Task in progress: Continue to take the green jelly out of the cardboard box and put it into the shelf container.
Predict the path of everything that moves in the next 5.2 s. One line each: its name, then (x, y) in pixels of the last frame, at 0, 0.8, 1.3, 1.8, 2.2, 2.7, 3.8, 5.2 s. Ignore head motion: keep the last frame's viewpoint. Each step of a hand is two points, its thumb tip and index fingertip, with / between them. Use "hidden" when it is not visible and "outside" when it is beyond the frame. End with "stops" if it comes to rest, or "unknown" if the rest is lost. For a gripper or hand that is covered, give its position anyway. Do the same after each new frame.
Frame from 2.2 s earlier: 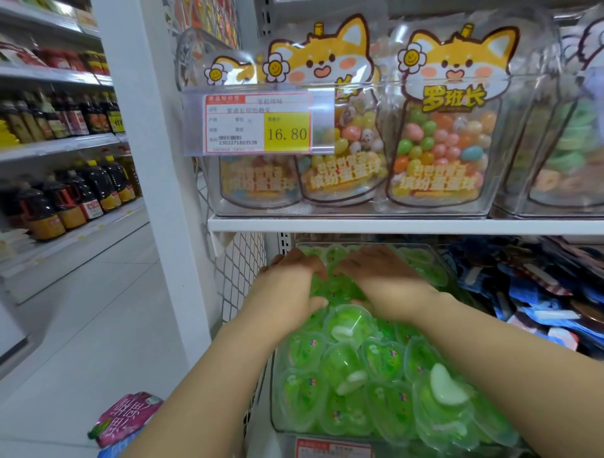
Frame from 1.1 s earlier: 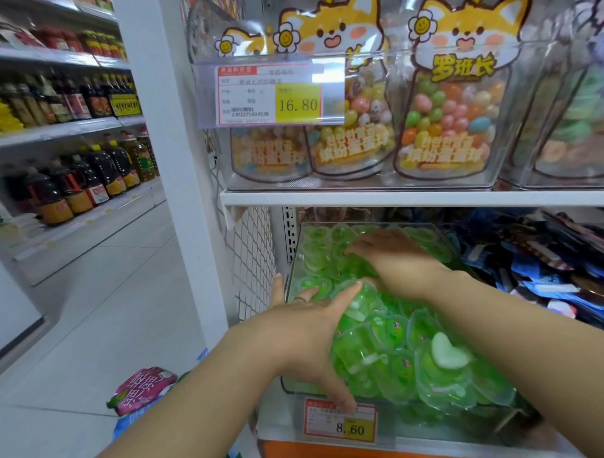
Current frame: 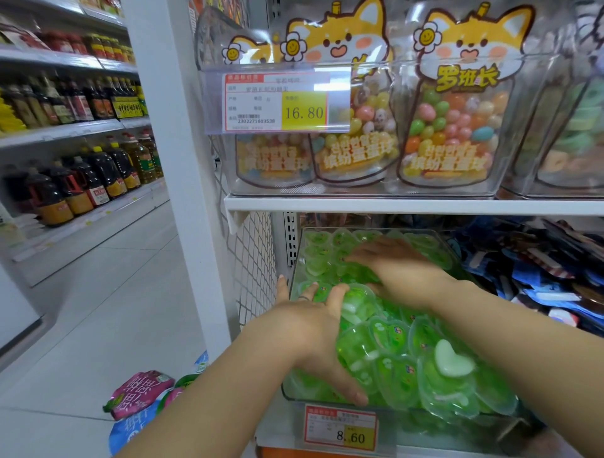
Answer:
green heart-shaped jelly cup: (358, 305) (358, 305) (353, 304) (349, 266) (321, 256) (314, 260) (316, 284) (344, 286)
left hand: (366, 397)/(347, 275) (367, 388)/(346, 279) (341, 373)/(317, 274) (328, 331)/(321, 268) (314, 251)/(316, 241) (331, 266)/(316, 236) (309, 285)/(312, 263) (350, 323)/(352, 309)
right hand: (358, 282)/(334, 249) (360, 277)/(341, 250) (339, 305)/(363, 291) (336, 268)/(348, 248) (327, 270)/(320, 235) (330, 255)/(331, 263) (325, 275)/(324, 280) (351, 305)/(349, 281)

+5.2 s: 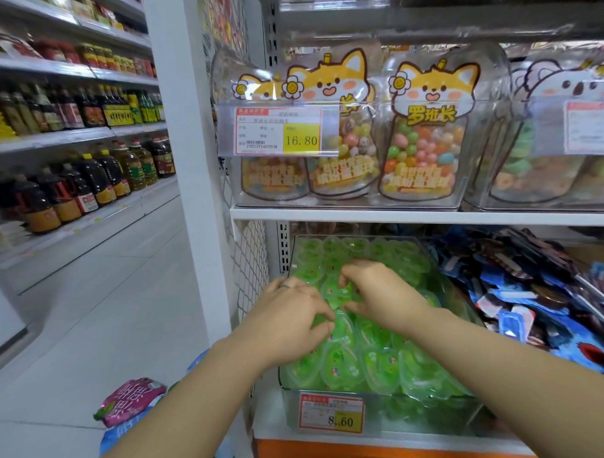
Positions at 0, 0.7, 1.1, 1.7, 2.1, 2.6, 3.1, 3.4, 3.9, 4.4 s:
green heart-shaped jelly cup: (425, 358) (425, 358) (425, 358) (425, 358) (425, 358) (425, 353) (413, 302) (392, 317) (375, 287) (364, 291)
left hand: (339, 319)/(341, 308) (355, 384)/(345, 321) (361, 378)/(346, 319) (364, 380)/(348, 323) (365, 379)/(348, 323) (371, 360)/(361, 317) (415, 310)/(409, 289) (393, 317)/(392, 294) (351, 308)/(354, 281) (351, 308)/(349, 273)
right hand: (340, 305)/(338, 283) (346, 296)/(334, 282) (345, 298)/(333, 281) (345, 304)/(335, 283) (360, 302)/(350, 280) (419, 358)/(399, 328) (417, 328)/(419, 296) (411, 309)/(400, 310) (388, 280)/(385, 286) (377, 286)/(382, 281)

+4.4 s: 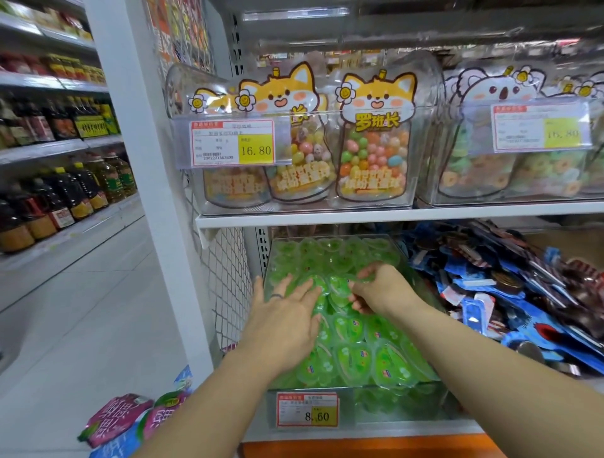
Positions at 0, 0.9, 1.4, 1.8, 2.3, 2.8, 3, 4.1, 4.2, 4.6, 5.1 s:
left hand: (323, 306)/(322, 272) (324, 304)/(319, 267) (326, 304)/(322, 267) (326, 307)/(322, 268) (325, 306)/(328, 270) (319, 420)/(323, 412) outside outside outside outside outside
right hand: (350, 283)/(355, 278) (356, 283)/(351, 287) (352, 282)/(350, 284) (353, 286)/(355, 281) (365, 292)/(366, 288) (414, 430)/(412, 435) outside outside outside outside outside

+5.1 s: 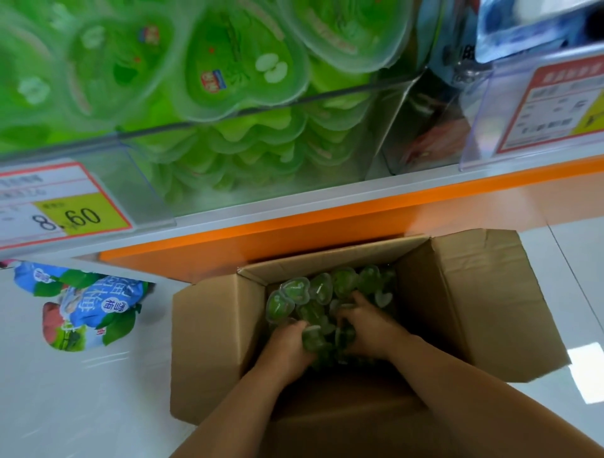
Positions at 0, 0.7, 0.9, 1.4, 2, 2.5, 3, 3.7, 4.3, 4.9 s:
handful of green jelly cups: (316, 338) (328, 342) (327, 346) (327, 336) (236, 407) outside outside outside outside (18, 47)
green heart-shaped jelly cup: hidden hidden hidden (362, 327) (399, 353) outside (167, 1) outside outside hidden
left hand: (320, 347)/(321, 331) (328, 360)/(332, 335) (328, 361)/(331, 335) (334, 357)/(338, 318) outside/(293, 381) unknown
right hand: (341, 348)/(334, 322) (337, 344)/(328, 309) (342, 342)/(330, 315) (356, 349)/(343, 321) outside unknown

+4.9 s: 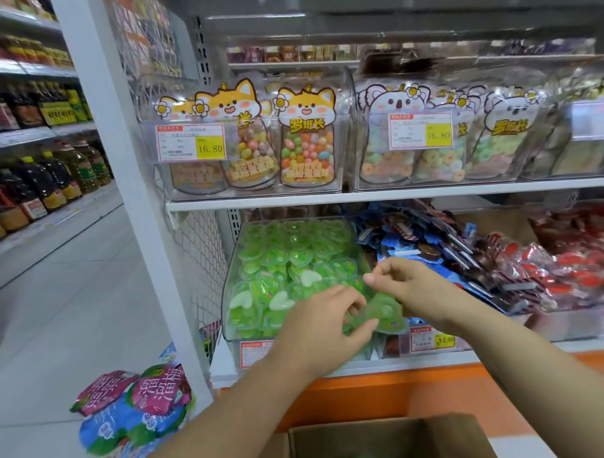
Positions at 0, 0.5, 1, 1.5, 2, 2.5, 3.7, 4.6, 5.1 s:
green heart-shaped jelly cup: (382, 314) (351, 280) (349, 261) (331, 255) (324, 261) stops
green heart-shaped jelly cup: hidden hidden (341, 310) (341, 310) (341, 310) (341, 310) (362, 267) (340, 244) (344, 252)
left hand: (378, 315)/(366, 311) (344, 282)/(335, 293) (312, 248)/(318, 241) (307, 250)/(323, 246) (305, 249)/(321, 238) (303, 250)/(327, 242) (313, 254)/(324, 251) (321, 257)/(320, 249) (321, 257)/(321, 249)
right hand: (358, 275)/(371, 285) (357, 284)/(353, 262) (367, 257)/(367, 261) (354, 249)/(343, 248) (341, 265)/(331, 260) (338, 263)/(337, 262) (353, 273)/(346, 233) (341, 244)/(340, 230) (339, 257)/(342, 250)

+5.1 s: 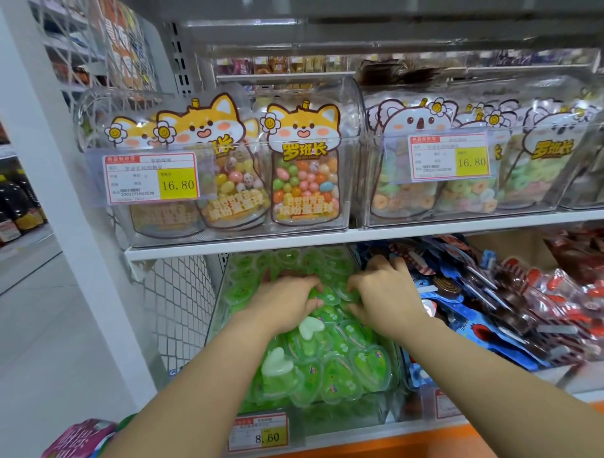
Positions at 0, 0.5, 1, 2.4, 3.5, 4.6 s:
green heart-shaped jelly cup: (347, 288) (347, 290) (346, 292) (324, 295) hidden hidden
green heart-shaped jelly cup: (311, 335) (311, 335) (311, 335) (311, 335) (349, 316) (359, 315)
left hand: (322, 297)/(321, 285) (326, 299)/(326, 280) (321, 299)/(319, 280) (273, 307)/(285, 282) (347, 327)/(351, 290) (357, 311)/(346, 303)
right hand: (343, 296)/(346, 286) (341, 290)/(340, 278) (368, 320)/(368, 318) (322, 326)/(309, 297) (353, 301)/(342, 300) (381, 332)/(374, 318)

